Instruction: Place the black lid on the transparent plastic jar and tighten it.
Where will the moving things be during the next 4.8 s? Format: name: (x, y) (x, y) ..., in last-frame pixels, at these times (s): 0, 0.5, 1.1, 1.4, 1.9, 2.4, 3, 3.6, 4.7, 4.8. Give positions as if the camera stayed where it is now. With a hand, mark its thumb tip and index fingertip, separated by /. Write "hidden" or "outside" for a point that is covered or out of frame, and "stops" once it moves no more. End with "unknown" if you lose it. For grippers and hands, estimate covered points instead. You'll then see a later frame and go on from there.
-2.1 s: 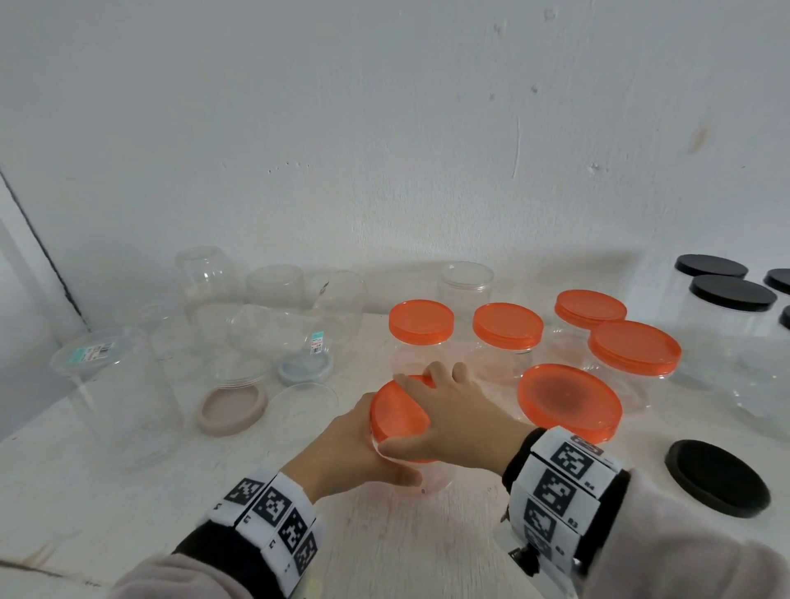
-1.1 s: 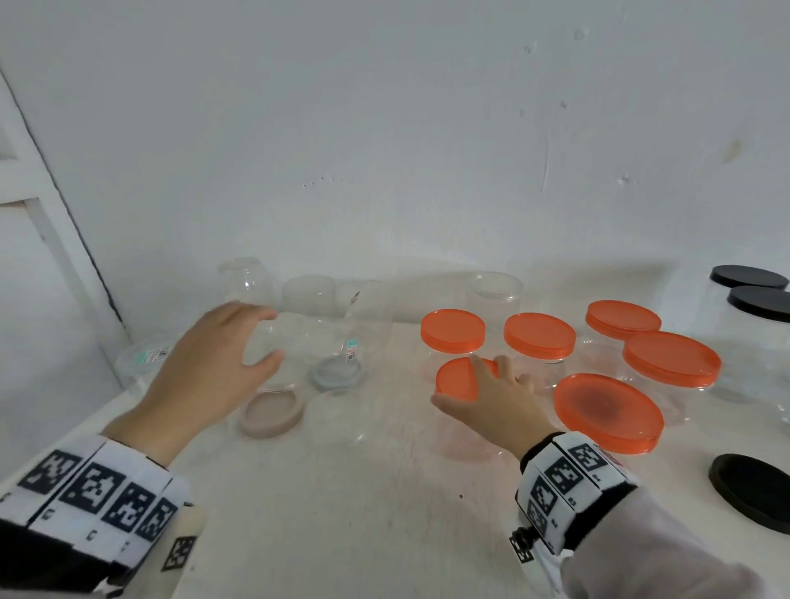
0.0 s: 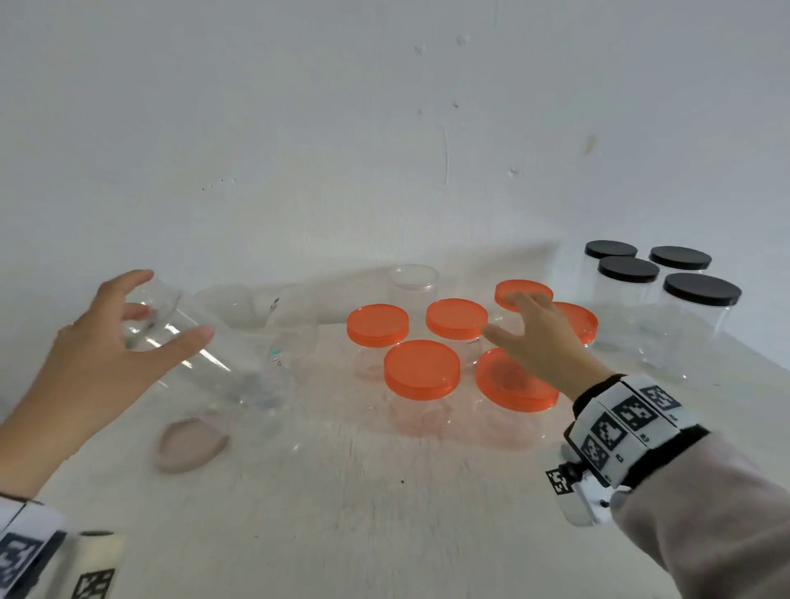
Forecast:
clear jar with orange lid: (515, 398) (512, 397) (465, 410) (465, 410) (465, 410) (464, 415) (459, 349) (454, 323) hidden hidden
tall transparent plastic jar: (204, 354) (336, 378) (300, 369) (293, 370) (293, 393) (292, 407) (311, 418) (339, 421) (315, 436) (312, 438)
black lid: hidden hidden (504, 367) (500, 369) (494, 363) (461, 367) (450, 392) (456, 353) (339, 368) (337, 369)
left hand: (196, 331)/(151, 270) (286, 377)/(275, 364) (247, 385)/(252, 396) (244, 396)/(256, 400) (279, 446)/(272, 408) (302, 488)/(301, 420) (319, 493)/(320, 412) (336, 493)/(339, 409) (341, 436)/(333, 369) (341, 435)/(331, 367)
right hand: (484, 326)/(501, 299) (549, 392)/(548, 377) (498, 393)/(492, 370) (497, 397)/(496, 360) (487, 382)/(495, 341) (458, 405)/(462, 359) (446, 430)/(437, 371) (451, 384)/(458, 340) (329, 403)/(305, 345) (326, 403)/(302, 346)

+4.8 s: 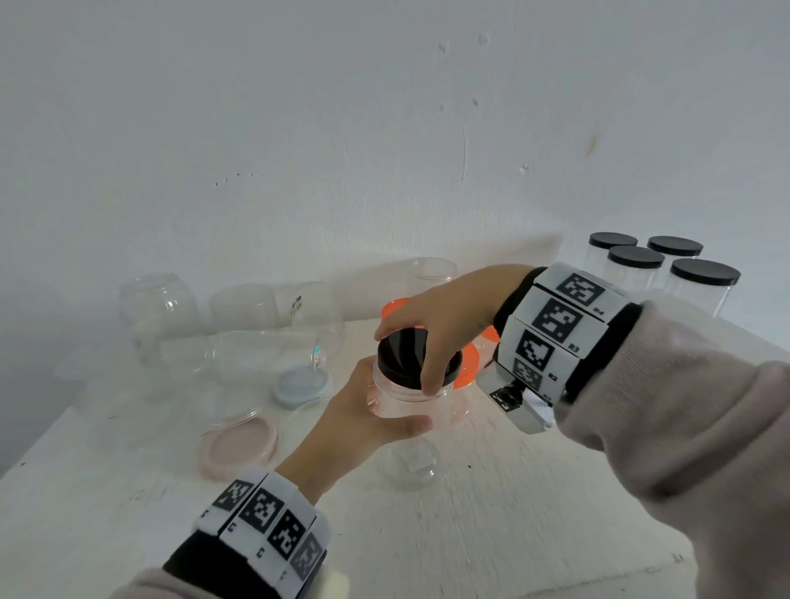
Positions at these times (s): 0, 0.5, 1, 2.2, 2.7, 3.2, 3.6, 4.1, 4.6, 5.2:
tall transparent plastic jar: (412, 426) (411, 430) (413, 429) (415, 434) (414, 436) stops
black lid: (417, 358) (413, 364) (414, 367) (416, 368) (416, 370) (416, 373) stops
left hand: (431, 422)/(398, 358) (431, 422)/(396, 357) (433, 424)/(398, 358) (437, 425)/(408, 361) (438, 426)/(406, 359) (445, 429)/(408, 361) (444, 426)/(408, 355) (445, 429)/(407, 359) (443, 436)/(412, 365) (440, 434)/(410, 362)
right hand: (418, 391)/(372, 338) (403, 397)/(371, 342) (395, 402)/(380, 348) (408, 406)/(368, 350) (402, 407)/(368, 351) (392, 410)/(377, 362) (403, 416)/(370, 358) (383, 409)/(381, 363) (420, 421)/(363, 364) (418, 419)/(365, 362)

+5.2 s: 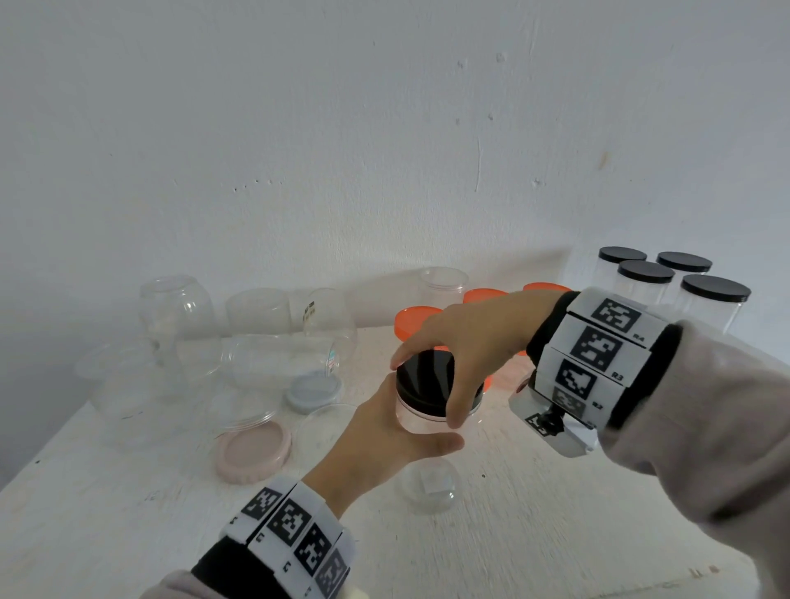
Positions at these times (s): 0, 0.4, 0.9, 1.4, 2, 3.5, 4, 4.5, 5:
tall transparent plastic jar: (434, 448) (435, 450) (430, 443) (421, 432) stops
black lid: (436, 383) (439, 383) (433, 379) (424, 368) stops
left hand: (461, 441)/(429, 369) (463, 439)/(426, 366) (459, 430)/(420, 364) (450, 416)/(411, 355) stops
right hand: (441, 425)/(386, 368) (401, 412)/(422, 369) (399, 411)/(419, 367) (397, 401)/(415, 355) (386, 393)/(408, 352) (393, 400)/(399, 358) (402, 405)/(388, 355) (408, 409)/(383, 353) (410, 410)/(386, 355)

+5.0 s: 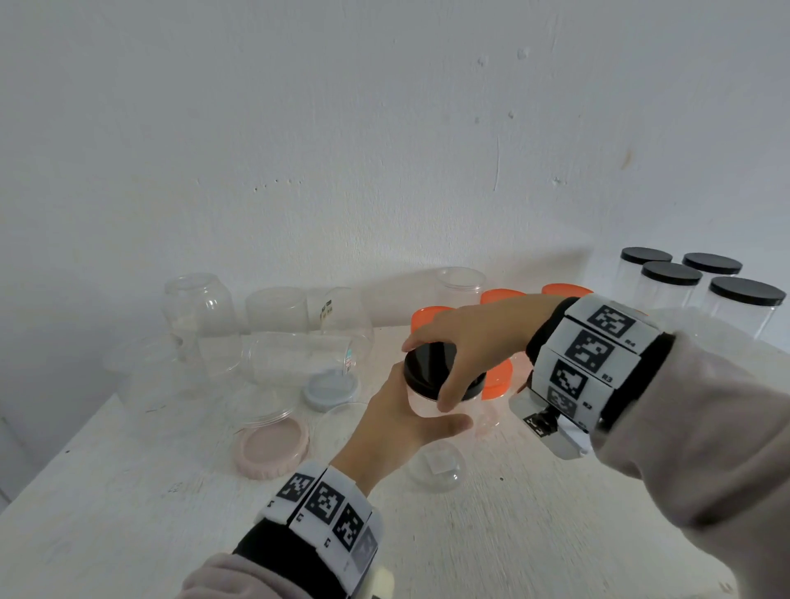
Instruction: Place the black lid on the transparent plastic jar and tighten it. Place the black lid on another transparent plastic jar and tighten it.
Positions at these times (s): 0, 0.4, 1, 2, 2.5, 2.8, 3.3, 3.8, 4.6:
tall transparent plastic jar: (441, 433) (440, 433) (440, 433) (441, 436) (439, 437) (437, 439) (432, 436) (430, 435) (685, 346)
black lid: (443, 371) (444, 370) (443, 370) (434, 367) (428, 365) (429, 366) (435, 370) (435, 371) (697, 297)
left hand: (471, 419)/(431, 357) (470, 418)/(431, 357) (470, 416)/(431, 360) (467, 418)/(432, 360) (461, 420)/(432, 365) (459, 422)/(431, 370) (302, 390)/(292, 357) (285, 425)/(263, 396) (284, 409)/(259, 400)
right hand: (430, 410)/(405, 354) (418, 400)/(420, 356) (430, 406)/(399, 350) (410, 388)/(421, 355) (404, 379)/(418, 344) (404, 379)/(415, 335) (407, 397)/(415, 335) (410, 403)/(414, 339) (661, 318)/(688, 288)

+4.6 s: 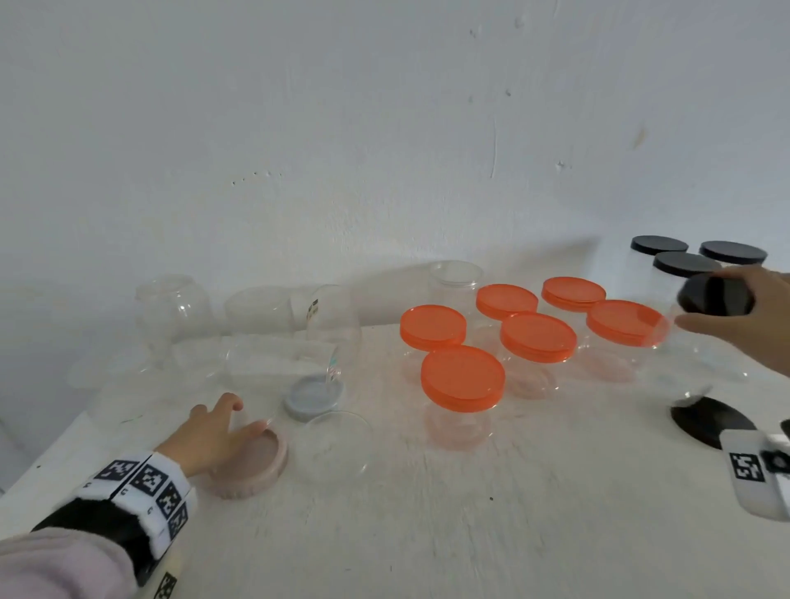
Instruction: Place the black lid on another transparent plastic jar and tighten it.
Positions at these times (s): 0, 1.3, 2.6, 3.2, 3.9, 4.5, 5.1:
tall transparent plastic jar: (699, 352) (690, 325) stops
tall transparent plastic jar: (281, 359) (304, 360) (298, 339) (291, 364) (303, 395) (341, 398) (400, 416)
black lid: (711, 421) (716, 422) (531, 395) (421, 388) (425, 382) (431, 361) (418, 349)
left hand: (264, 419)/(239, 408) (312, 381)/(287, 335) (315, 387)/(285, 303) (293, 352)/(237, 293) (285, 401)/(288, 396) (341, 424)/(345, 419) (415, 484)/(386, 412)
right hand: (672, 320)/(705, 284) (633, 329)/(657, 310) (501, 414)/(500, 362) (403, 398)/(412, 351) (415, 385)/(420, 342) (419, 366)/(427, 312) (406, 361)/(412, 291)

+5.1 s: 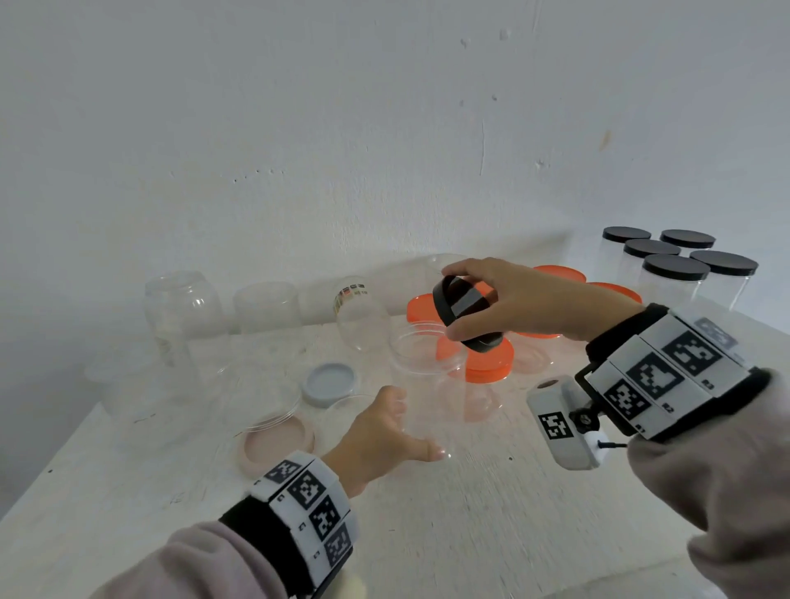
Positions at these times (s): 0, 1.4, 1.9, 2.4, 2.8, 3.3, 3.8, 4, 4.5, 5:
tall transparent plastic jar: (427, 389) (430, 412) stops
black lid: (467, 312) (431, 350) (432, 351) (427, 349) (434, 353) stops
left hand: (446, 449)/(407, 391) (458, 404)/(419, 342) stops
right hand: (442, 331)/(436, 272) (421, 373)/(389, 341) (401, 379)/(388, 332) (442, 377)/(379, 342) (409, 386)/(393, 343) (403, 384)/(415, 345) (395, 373)/(428, 340) (417, 389)/(399, 337) (420, 390)/(387, 339) (424, 395)/(389, 340)

